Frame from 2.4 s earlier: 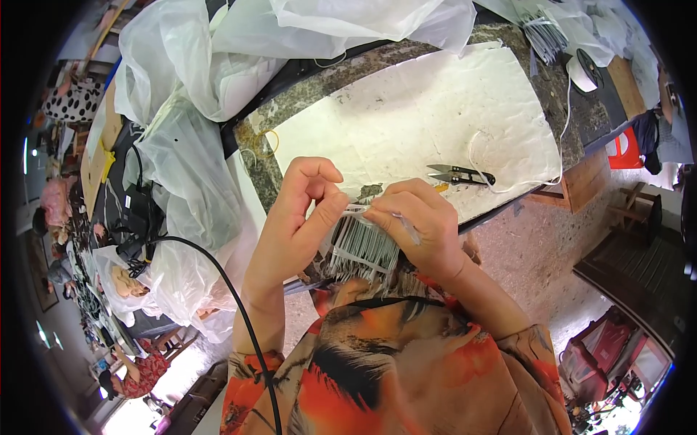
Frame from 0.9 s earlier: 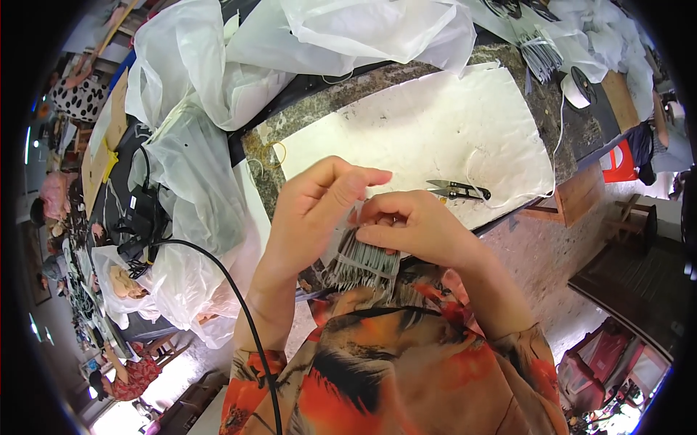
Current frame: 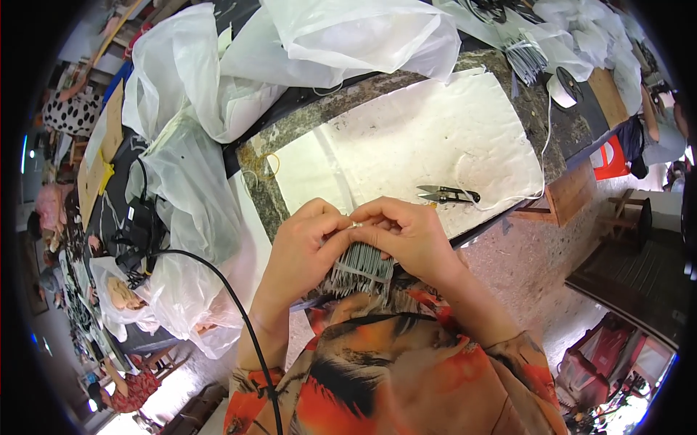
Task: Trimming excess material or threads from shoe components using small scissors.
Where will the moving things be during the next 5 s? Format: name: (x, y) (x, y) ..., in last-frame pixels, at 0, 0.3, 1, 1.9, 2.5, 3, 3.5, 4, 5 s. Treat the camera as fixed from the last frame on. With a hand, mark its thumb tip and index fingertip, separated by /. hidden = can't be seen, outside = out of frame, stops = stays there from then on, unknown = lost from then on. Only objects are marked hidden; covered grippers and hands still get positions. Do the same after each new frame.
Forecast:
ribbon-tied bundle of black and grey shoe pieces: (359, 264) (364, 266) (358, 260) (356, 252) (369, 256) (427, 232) (452, 208) (513, 77) (529, 49)
large translucent white plastic bag: (354, 38) (354, 38) (354, 38) (354, 38) (354, 38) (354, 38) (354, 38) (354, 38) (338, 34)
left hand: (353, 232)/(350, 227) (352, 231)/(350, 226) (349, 219)/(351, 229) (334, 207)/(339, 207) (329, 239)/(321, 206) (378, 237)/(357, 183) (399, 226)/(380, 173) (361, 216)/(358, 198) (304, 107)/(285, 98)
right hand: (357, 230)/(358, 220) (366, 223)/(360, 217) (364, 228)/(368, 216) (383, 269)/(396, 272) (357, 294)/(380, 219) (465, 238)/(415, 193) (463, 239)/(443, 160) (515, 103)/(525, 55) (354, 62)/(354, 45)

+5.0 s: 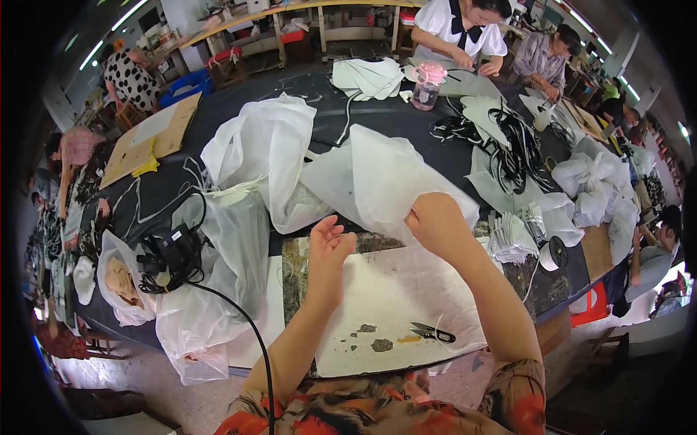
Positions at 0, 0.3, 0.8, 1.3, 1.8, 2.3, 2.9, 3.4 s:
large translucent white plastic bag: (394, 185) (368, 190) (389, 185) (366, 181) (367, 188) (384, 172) (396, 192) (394, 193)
left hand: (351, 236)/(336, 218) (341, 217)/(339, 202) (293, 197)/(315, 181) (335, 222)/(311, 179) (330, 226)/(321, 191) (317, 173)/(330, 171) (370, 204)/(356, 177) (354, 212)/(352, 189)
right hand: (399, 217)/(403, 202) (377, 198)/(367, 192) (377, 155)/(375, 148) (360, 182)/(356, 155) (366, 181)/(367, 155) (395, 178)/(400, 148) (362, 329)/(359, 282) (392, 312)/(382, 289)

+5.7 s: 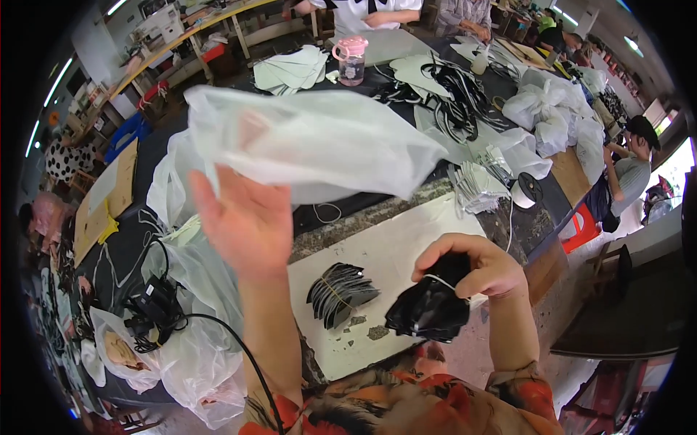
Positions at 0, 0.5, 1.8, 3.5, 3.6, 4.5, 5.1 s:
large translucent white plastic bag: (316, 141) (280, 138) (323, 147) stops
small stack of grey shoe pieces with black backs: (430, 304) (322, 190) (369, 334) (376, 345) (375, 344) (355, 340) (356, 335)
white elastic loop: (439, 281) (339, 177) (382, 327) (372, 199) stops
thin white tape strip from spool: (511, 226) (511, 226) (511, 226) (511, 226) (511, 226) (511, 226) (499, 290)
left hand: (194, 171)/(228, 127) (201, 217)/(200, 194) (357, 342)/(348, 307) (382, 370)/(370, 348) (378, 367)/(365, 343) (332, 326)/(332, 309) (326, 313)/(325, 297)
right hand: (460, 286)/(422, 247) (343, 172)/(328, 149) (389, 335)/(376, 316) (382, 351)/(380, 311) (385, 353)/(379, 315) (374, 335)/(357, 308) (438, 301)/(441, 295)

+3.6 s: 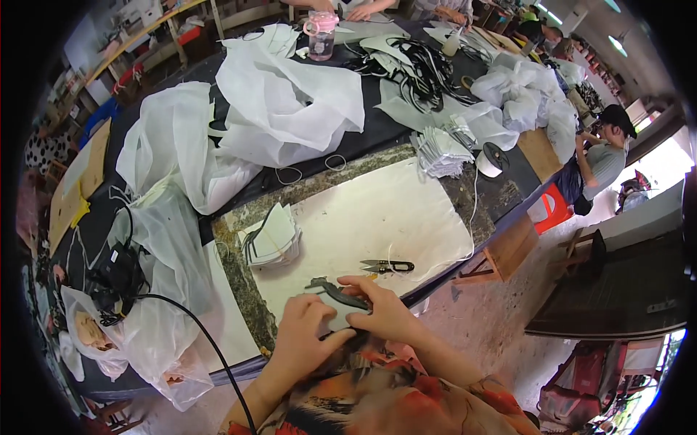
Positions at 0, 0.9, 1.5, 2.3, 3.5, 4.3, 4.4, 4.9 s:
small stack of grey shoe pieces with black backs: (338, 304) (316, 300) stops
black thread snips: (387, 266) (387, 266) (387, 266) (388, 264) (377, 263) (367, 318) (371, 323) (362, 341)
thin white tape strip from spool: (456, 261) (456, 261) (465, 257) (446, 246) (439, 228) (449, 240) (447, 244) (446, 255)
left hand: (343, 333)/(328, 305) (294, 288)/(294, 271) (288, 274)/(287, 258) (375, 274)/(376, 257) (367, 330)/(361, 327) (345, 340)/(334, 337) (344, 346)/(334, 341) (331, 358)/(324, 355)
right hand: (349, 317)/(342, 277) (337, 296)/(319, 269) (403, 263)/(405, 257) (426, 271)/(424, 267) (383, 266)/(386, 255) (349, 335)/(349, 322) (349, 341)/(349, 331) (341, 358)/(338, 353)

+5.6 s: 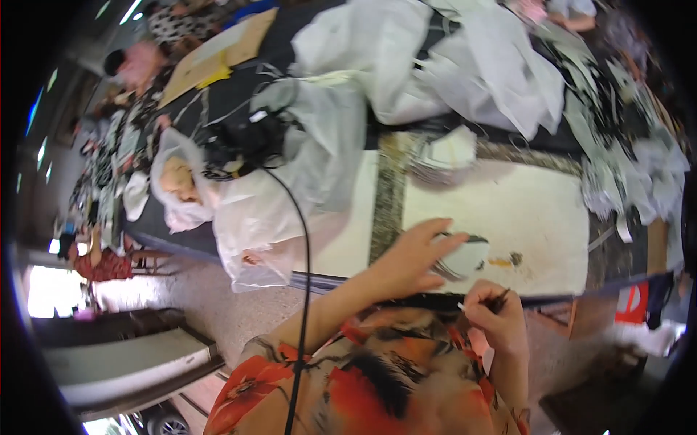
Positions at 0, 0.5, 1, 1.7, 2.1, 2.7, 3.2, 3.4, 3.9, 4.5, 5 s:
small stack of grey shoe pieces with black backs: (463, 257) (473, 255) (480, 266) (472, 254) (464, 254) (463, 255) (466, 258) (467, 254) (469, 254) (475, 254) (475, 256)
black thread snips: (498, 301) (515, 260) (520, 273) (520, 267) (479, 242) (474, 240) (479, 242) (499, 244) (502, 242) (513, 233) (511, 237)
thin white tape strip from spool: (599, 239) (578, 256) (576, 254) (574, 252) (570, 252) (568, 253) (568, 252) stops
left hand: (436, 282)/(461, 235) (463, 276)/(473, 220) (459, 285)/(482, 239) (444, 271)/(454, 259) (443, 269)/(453, 260) (444, 269)/(453, 260) (446, 269)/(452, 261) (444, 268)/(454, 258) (443, 267)/(463, 248) (452, 269)/(478, 246) (450, 270)/(480, 245)
right hand: (464, 310)/(466, 307) (493, 263)/(494, 262) (493, 272)/(494, 272) (502, 262)/(501, 265) (470, 249)/(477, 248) (466, 245)/(476, 245) (470, 248)/(481, 247) (488, 253)/(495, 253) (494, 250)/(500, 255) (501, 241)/(506, 248) (499, 244)/(504, 252)

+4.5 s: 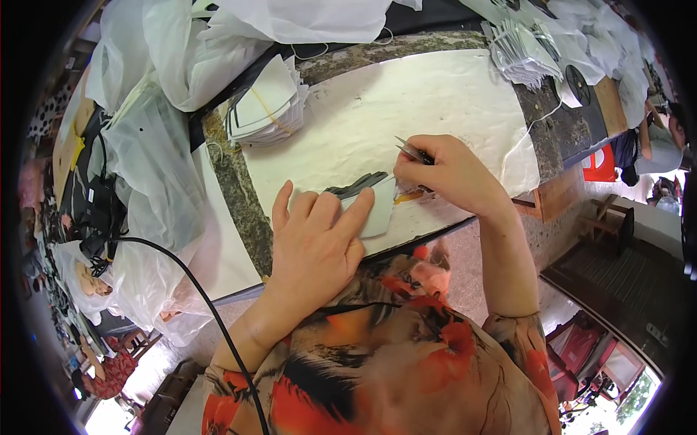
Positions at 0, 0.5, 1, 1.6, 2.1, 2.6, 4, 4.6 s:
small stack of grey shoe pieces with black backs: (367, 207) (369, 207) (368, 207) (366, 205) (366, 203) (369, 202) (374, 185) (374, 185)
black thread snips: (415, 152) (416, 156) (412, 161) (426, 164) (427, 178) (418, 204) (454, 203) (423, 181)
thin white tape strip from spool: (510, 151) (513, 151) (513, 149) (512, 154) (510, 159) (498, 161) (504, 163) (494, 160)
single grey shoe piece with black edge: hidden hidden hidden hidden hidden hidden (372, 213) (350, 238)
left hand: (348, 234)/(368, 193) (347, 234)/(372, 189) (348, 234)/(371, 189) (343, 234)/(351, 191) (364, 221)/(361, 184) (372, 204)/(372, 175) (369, 178)/(374, 172) (378, 218)/(364, 214)
right hand: (402, 169)/(414, 172) (402, 172)/(414, 178) (400, 174)/(414, 179) (399, 183)/(399, 186) (397, 188)/(400, 184) (399, 195)/(401, 189) (418, 198)/(423, 187) (398, 188)/(389, 200)

